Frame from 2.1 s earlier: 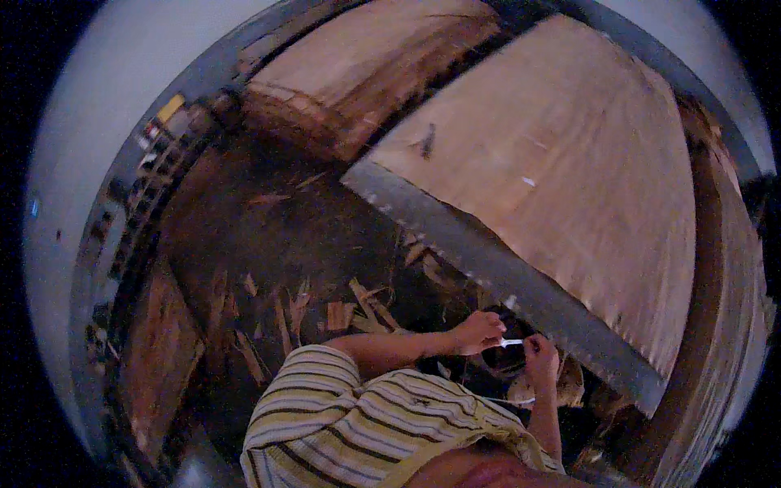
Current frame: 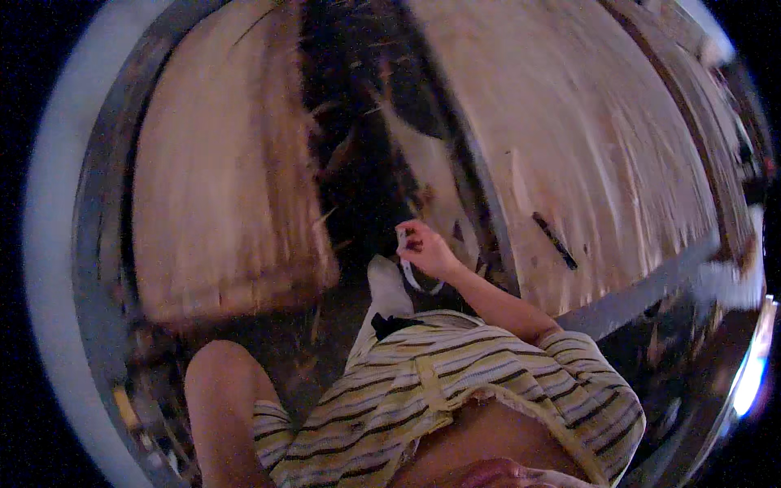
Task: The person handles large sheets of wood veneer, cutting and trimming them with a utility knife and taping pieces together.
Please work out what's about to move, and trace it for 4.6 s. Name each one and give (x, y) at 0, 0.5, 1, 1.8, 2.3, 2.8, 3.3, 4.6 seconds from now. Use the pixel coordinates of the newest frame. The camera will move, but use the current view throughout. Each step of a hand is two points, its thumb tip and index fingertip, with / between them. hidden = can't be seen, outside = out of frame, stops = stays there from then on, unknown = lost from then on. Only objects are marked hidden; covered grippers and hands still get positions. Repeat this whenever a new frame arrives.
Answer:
black utility knife: (554, 240) (554, 240) (554, 240) (554, 240) (554, 240) (554, 240) (554, 240) (498, 94)
white tape strip: (408, 268) (462, 164) (476, 166) (501, 184) (526, 202) (488, 223) (512, 275) (425, 66)
right hand: (401, 252)/(402, 228) (455, 172)/(472, 160) (477, 168)/(479, 174) (497, 202)/(503, 208) (524, 208)/(525, 212) (483, 220)/(488, 226) (534, 274)/(529, 269) (502, 105)/(513, 100)

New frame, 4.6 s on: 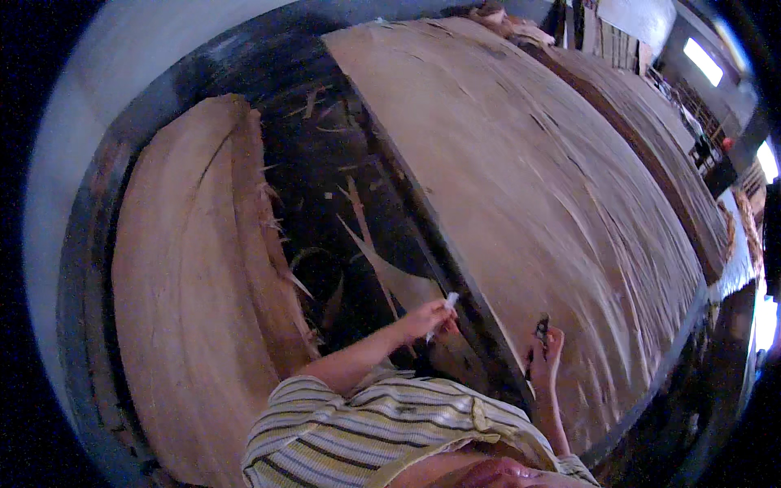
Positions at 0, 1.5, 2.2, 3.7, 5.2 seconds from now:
black utility knife: (539, 342) (323, 48) (312, 37) (351, 29) (350, 50)
white tape strip: (447, 305) (307, 47) (303, 31) (352, 24) (352, 42)
left hand: (450, 310)/(455, 315) (268, 92)/(274, 90) (298, 26)/(300, 27) (356, 23)/(362, 23) (353, 41)/(361, 39)
right hand: (537, 338)/(547, 329) (305, 49)/(313, 43) (301, 32)/(302, 34) (351, 20)/(352, 23) (351, 41)/(349, 44)

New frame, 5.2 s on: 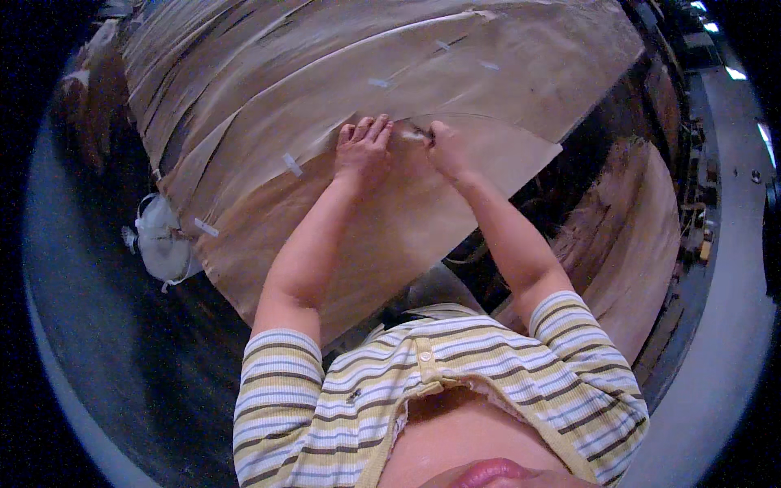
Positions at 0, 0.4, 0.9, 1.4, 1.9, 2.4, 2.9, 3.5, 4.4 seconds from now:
black utility knife: (430, 137) (550, 177) (507, 144) (533, 146) (513, 150) (549, 139) (550, 138) (485, 132) (266, 232)
white tape strip: (416, 134) (530, 169) (492, 138) (517, 146) (523, 143) (530, 141) (533, 140) hidden hidden
left hand: (384, 150)/(388, 125) (437, 224)/(432, 214) (479, 153)/(481, 135) (481, 151)/(487, 131) (510, 165)/(523, 147) (475, 157)/(472, 143) (355, 257)/(345, 243) (339, 249)/(331, 239) (196, 343)/(193, 338)
right hand: (423, 133)/(432, 133) (534, 172)/(532, 165) (497, 143)/(494, 138) (521, 147)/(520, 152) (523, 153)/(522, 149) (539, 144)/(535, 141) (541, 137)/(538, 132) (482, 141)/(482, 136) (264, 236)/(254, 227)

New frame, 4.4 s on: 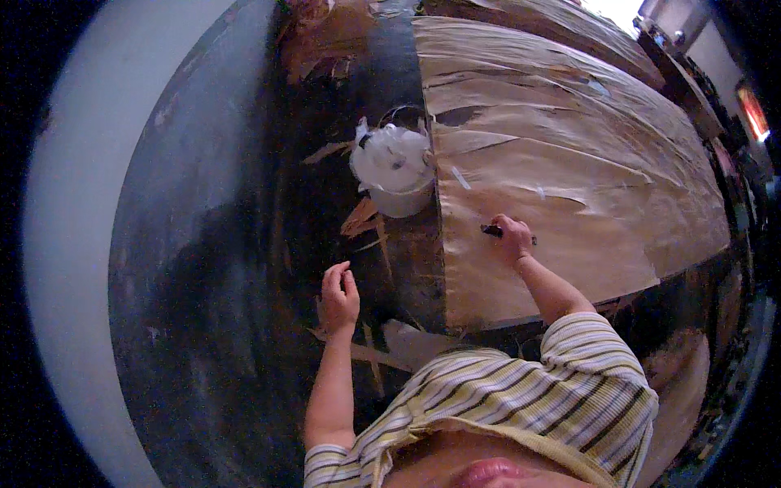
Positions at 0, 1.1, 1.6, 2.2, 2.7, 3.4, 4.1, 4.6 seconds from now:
black utility knife: (503, 233) (492, 142) (455, 72) (433, 29) (365, 12) (382, 6) (377, 16) (376, 14)
large split veneer sheet: hidden (342, 33) (342, 33) (342, 33) (342, 33) (342, 33) (368, 37) (361, 36)
left hand: (349, 273)/(349, 266) (314, 86)/(317, 87) (291, 105)/(292, 108) (321, 58)/(323, 60) (320, 36)/(322, 38) (327, 16)/(324, 14) (338, 10)/(335, 12) (308, 22)/(303, 23)
right hand: (496, 235)/(497, 222) (492, 138)/(499, 136) (452, 68)/(459, 71) (431, 26)/(435, 28) (358, 15)/(361, 17) (378, 7)/(383, 5) (370, 16)/(376, 16) (373, 14)/(376, 14)

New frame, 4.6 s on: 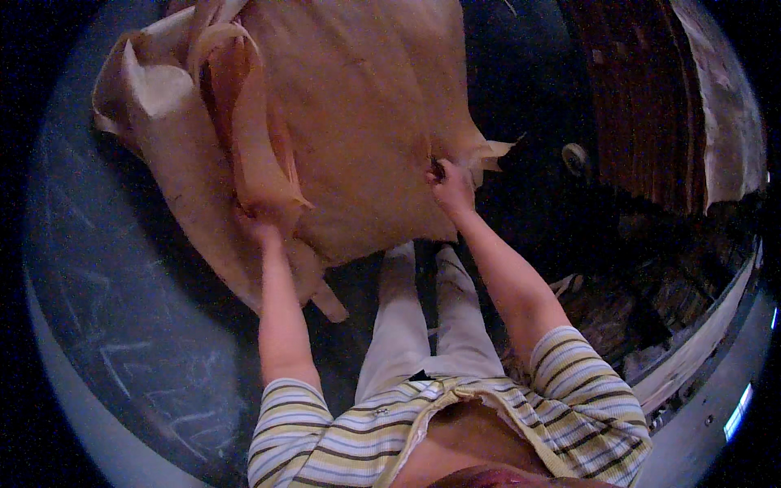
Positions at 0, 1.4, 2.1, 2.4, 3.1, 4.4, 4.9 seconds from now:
black utility knife: (438, 171) (495, 185) (566, 228) (538, 227) (473, 229) hidden outside
large split veneer sheet: (372, 122) (440, 104) (433, 125) (437, 132) (431, 125) (647, 226) (620, 332)
bunch of curled veneer scraps: (207, 159) (342, 98) (251, 135) (261, 178) (261, 178) (280, 123) (340, 26)
left hand: (254, 201)/(240, 193) (388, 129)/(358, 117) (267, 143)/(250, 139) (380, 217)/(361, 187) (425, 271)/(425, 252) (320, 170)/(299, 159) (556, 144)/(585, 169)
right hand: (432, 175)/(435, 163) (479, 201)/(480, 194) (552, 227)/(549, 232) (524, 234)/(510, 232) (444, 242)/(447, 228) unknown

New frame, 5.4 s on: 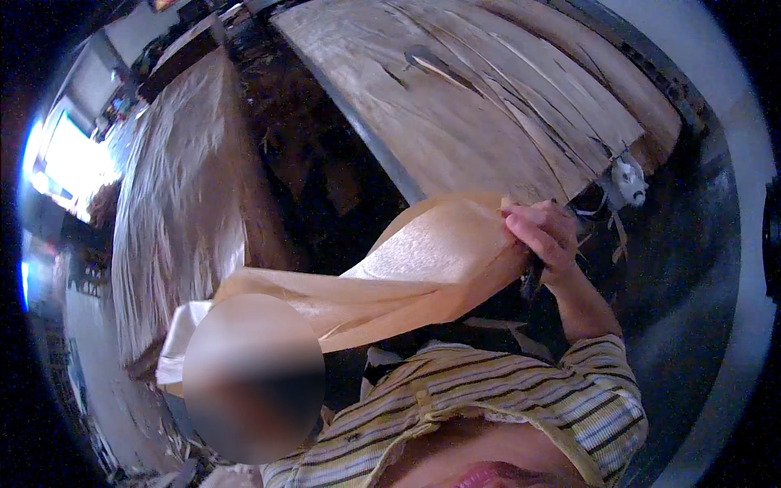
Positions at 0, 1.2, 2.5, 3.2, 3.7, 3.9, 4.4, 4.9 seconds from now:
black utility knife: (533, 271) hidden (640, 194) (618, 120) (615, 70) (623, 85) (632, 102) hidden
large split veneer sheet: (384, 281) (462, 39) (538, 79) (548, 87) (564, 61) (570, 65) (576, 64) (598, 12)
left hand: (205, 314)/(215, 293) outside (567, 148)/(569, 129) (553, 145)/(547, 136) (568, 164)/(563, 160) (580, 151)/(571, 146) (576, 125)/(568, 121) outside
right hand: (521, 230)/(521, 208) (606, 104)/(613, 95) (636, 191)/(634, 195) (611, 106)/(613, 110) (610, 66)/(607, 67) (617, 80)/(616, 81) (627, 94)/(624, 94) outside

